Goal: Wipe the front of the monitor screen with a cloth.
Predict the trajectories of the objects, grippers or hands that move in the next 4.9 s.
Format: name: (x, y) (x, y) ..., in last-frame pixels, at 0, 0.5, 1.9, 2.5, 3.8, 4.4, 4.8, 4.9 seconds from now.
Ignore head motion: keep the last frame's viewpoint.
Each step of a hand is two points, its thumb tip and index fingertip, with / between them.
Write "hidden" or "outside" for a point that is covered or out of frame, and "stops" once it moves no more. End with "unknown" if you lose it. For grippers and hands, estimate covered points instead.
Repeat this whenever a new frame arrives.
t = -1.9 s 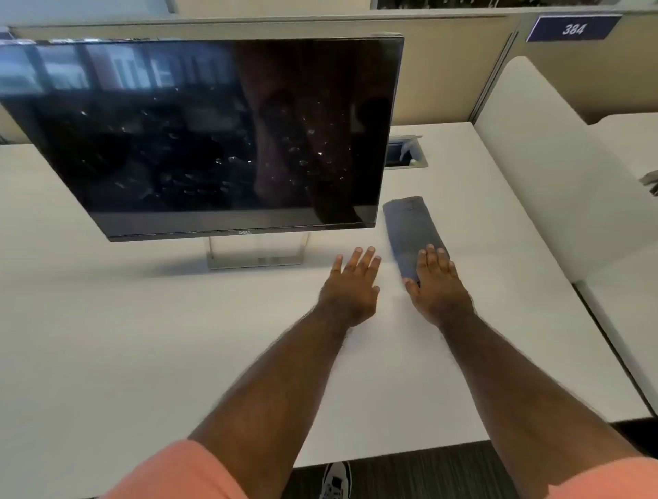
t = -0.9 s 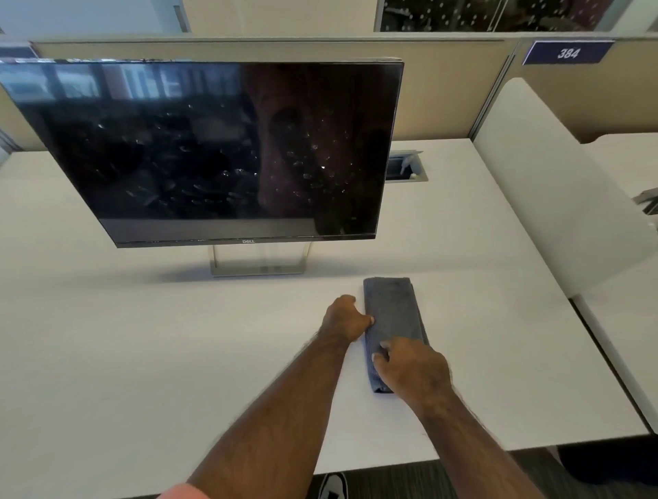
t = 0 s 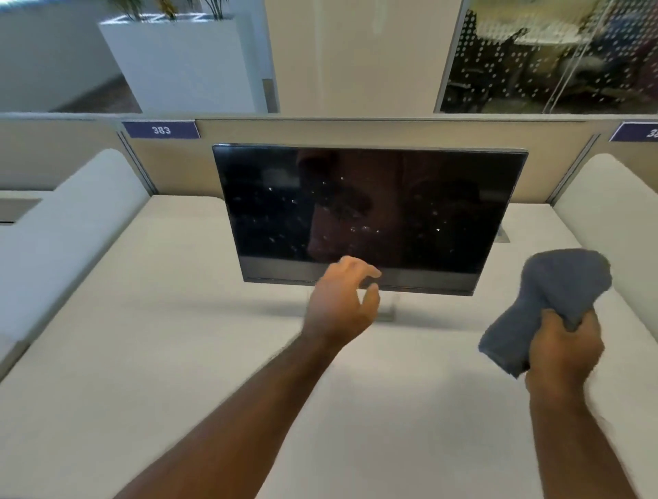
gray cleaning cloth: (545, 307) (414, 181) (366, 201) (361, 194) (276, 165) (374, 169) (449, 173) (498, 175)
left hand: (365, 280)/(368, 268) (199, 150)/(200, 137) (215, 150)/(223, 135) (233, 158)/(232, 135) (204, 156)/(210, 136) (239, 156)/(237, 136) (271, 157)/(268, 135) (277, 158)/(273, 135)
right hand: (545, 313)/(560, 290) (391, 196)/(434, 173) (342, 223)/(361, 178) (340, 211)/(355, 167) (249, 155)/(237, 119) (341, 168)/(341, 122) (440, 186)/(441, 125) (482, 185)/(489, 126)

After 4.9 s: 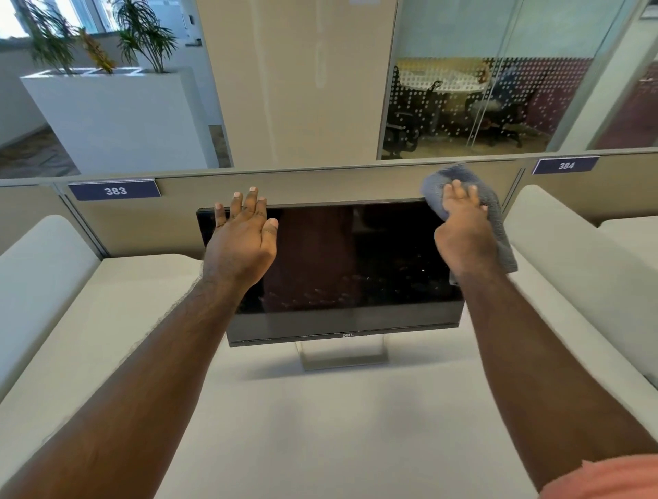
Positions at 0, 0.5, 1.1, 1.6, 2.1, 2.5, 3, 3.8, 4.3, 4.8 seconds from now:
gray cleaning cloth: (471, 219) (399, 216) (456, 272) (437, 270) (415, 247) (402, 281) (337, 256) (281, 254) (279, 329) (257, 314)
left hand: (268, 221)/(258, 197) (300, 219)/(289, 193) (303, 218)/(293, 193) (301, 218)/(294, 192) (293, 222)/(286, 194) (254, 228)/(249, 199) (213, 234)/(206, 203) (199, 241)/(195, 211) (204, 263)/(200, 237) (199, 263)/(201, 241)
right hand: (460, 230)/(457, 178) (399, 247)/(385, 186) (439, 285)/(450, 244) (405, 280)/(426, 251) (371, 261)/(396, 229) (382, 291)/(400, 266) (298, 279)/(317, 238) (251, 282)/(255, 240) (260, 355)/(257, 319) (232, 341)/(232, 306)

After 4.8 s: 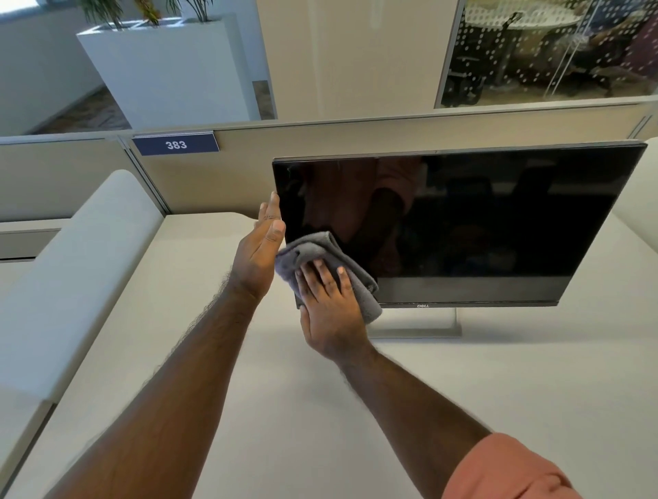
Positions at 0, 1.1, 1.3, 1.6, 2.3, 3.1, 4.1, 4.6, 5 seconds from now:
gray cleaning cloth: (328, 278) (399, 264) (473, 282) (407, 276) (517, 297) (549, 269) (593, 205) (575, 235) (547, 281)
left hand: (277, 220)/(275, 197) (299, 209)/(287, 172) (314, 210)/(300, 170) (326, 209)/(311, 167) (351, 199)/(338, 156) (368, 189)/(354, 146) (379, 189)/(367, 148) (381, 194)/(368, 152) (376, 194)/(364, 151)
right hand: (303, 305)/(303, 268) (383, 286)/(399, 251) (450, 289)/(474, 268) (377, 298)/(393, 261) (504, 293)/(531, 280) (536, 266)/(568, 251) (562, 209)/(604, 183) (546, 231)/(586, 203) (524, 279)/(557, 260)

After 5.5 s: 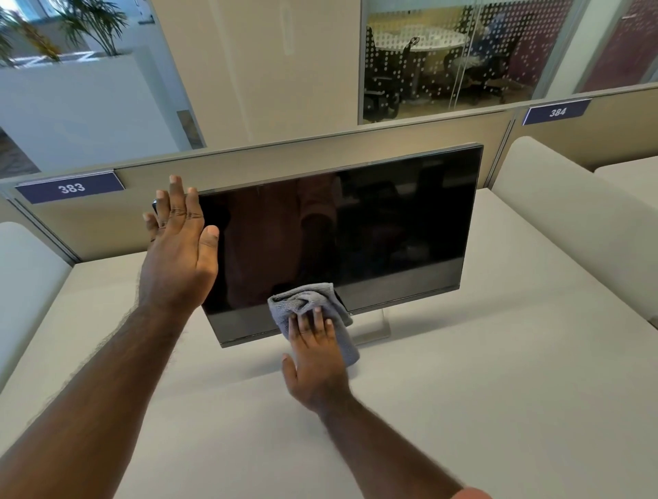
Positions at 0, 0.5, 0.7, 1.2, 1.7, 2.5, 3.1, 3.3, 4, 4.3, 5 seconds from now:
gray cleaning cloth: (314, 322) (362, 293) (292, 282) (269, 340) (374, 325) (428, 307) (416, 309) (444, 291) (348, 242) (454, 207) (267, 234)
left hand: (206, 229)/(187, 189) (173, 245)/(152, 207) (177, 251)/(156, 214) (186, 268)/(167, 236) (193, 245)/(167, 205) (241, 225)/(219, 183) (255, 221)/(235, 180) (243, 222)/(222, 180) (202, 227)/(178, 187) (184, 231)/(159, 191) (163, 238)/(147, 203)
right hand: (288, 356)/(297, 315) (330, 307)/(352, 276) (262, 314)/(270, 270) (258, 375)/(252, 339) (348, 339)/(368, 314) (415, 315)/(437, 299) (399, 319)/(414, 303) (430, 289)/(453, 276) (328, 269)/(340, 227) (435, 208)/(468, 186) (238, 275)/(238, 227)

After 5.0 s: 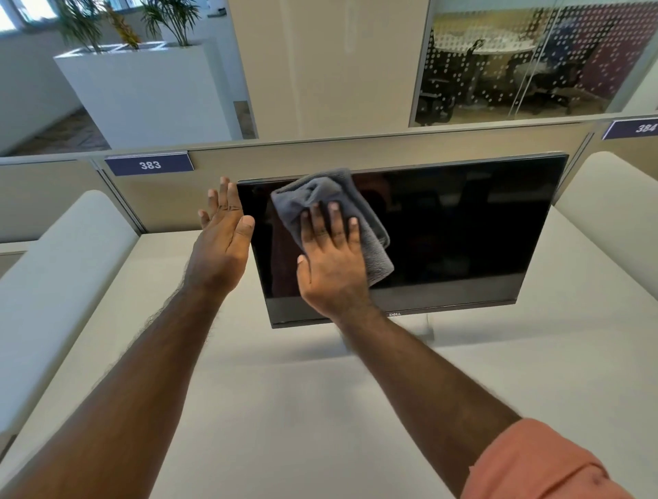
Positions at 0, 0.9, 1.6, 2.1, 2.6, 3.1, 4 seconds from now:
gray cleaning cloth: (333, 225) (435, 311) (498, 243) (482, 206) (512, 230) (530, 254) (531, 297)
left hand: (242, 218)/(230, 184) (273, 219)/(255, 180) (337, 209)/(320, 171) (363, 207)/(347, 169) (355, 207)/(338, 169) (397, 202)/(380, 163) (441, 192)/(425, 155)
right hand: (301, 261)/(307, 215) (413, 325)/(431, 303) (473, 250)/(506, 220) (445, 223)/(471, 180) (477, 242)/(511, 208) (523, 235)/(561, 216) (537, 282)/(526, 276)

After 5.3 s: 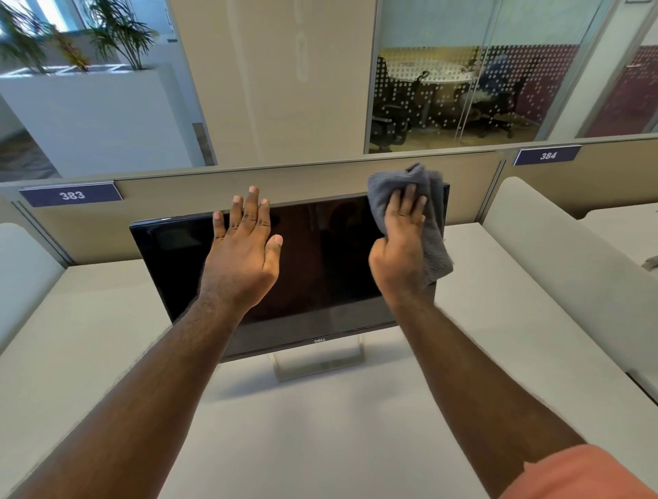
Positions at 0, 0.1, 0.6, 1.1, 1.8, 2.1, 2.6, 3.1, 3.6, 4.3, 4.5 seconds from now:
gray cleaning cloth: (411, 223) (389, 226) (357, 237) (282, 248) (139, 256) outside (151, 322) (156, 326) (137, 319) (318, 284) (399, 258)
left hand: (274, 236)/(261, 198) (260, 238)/(247, 200) (213, 245)/(200, 206) (179, 249)/(163, 211) (89, 247)/(105, 245) outside (144, 300)/(144, 295) (154, 314)/(157, 298) (126, 295)/(133, 286) (206, 256)/(202, 222) (197, 250)/(178, 208)
right hand: (388, 238)/(403, 191) (350, 244)/(370, 196) (321, 242)/(344, 209) (231, 259)/(257, 219) (115, 279)/(126, 233) (165, 234)/(177, 201) (168, 239)/(177, 208) (167, 237)/(176, 209) (168, 252)/(174, 216) (345, 284)/(370, 250) (401, 267)/(437, 238)

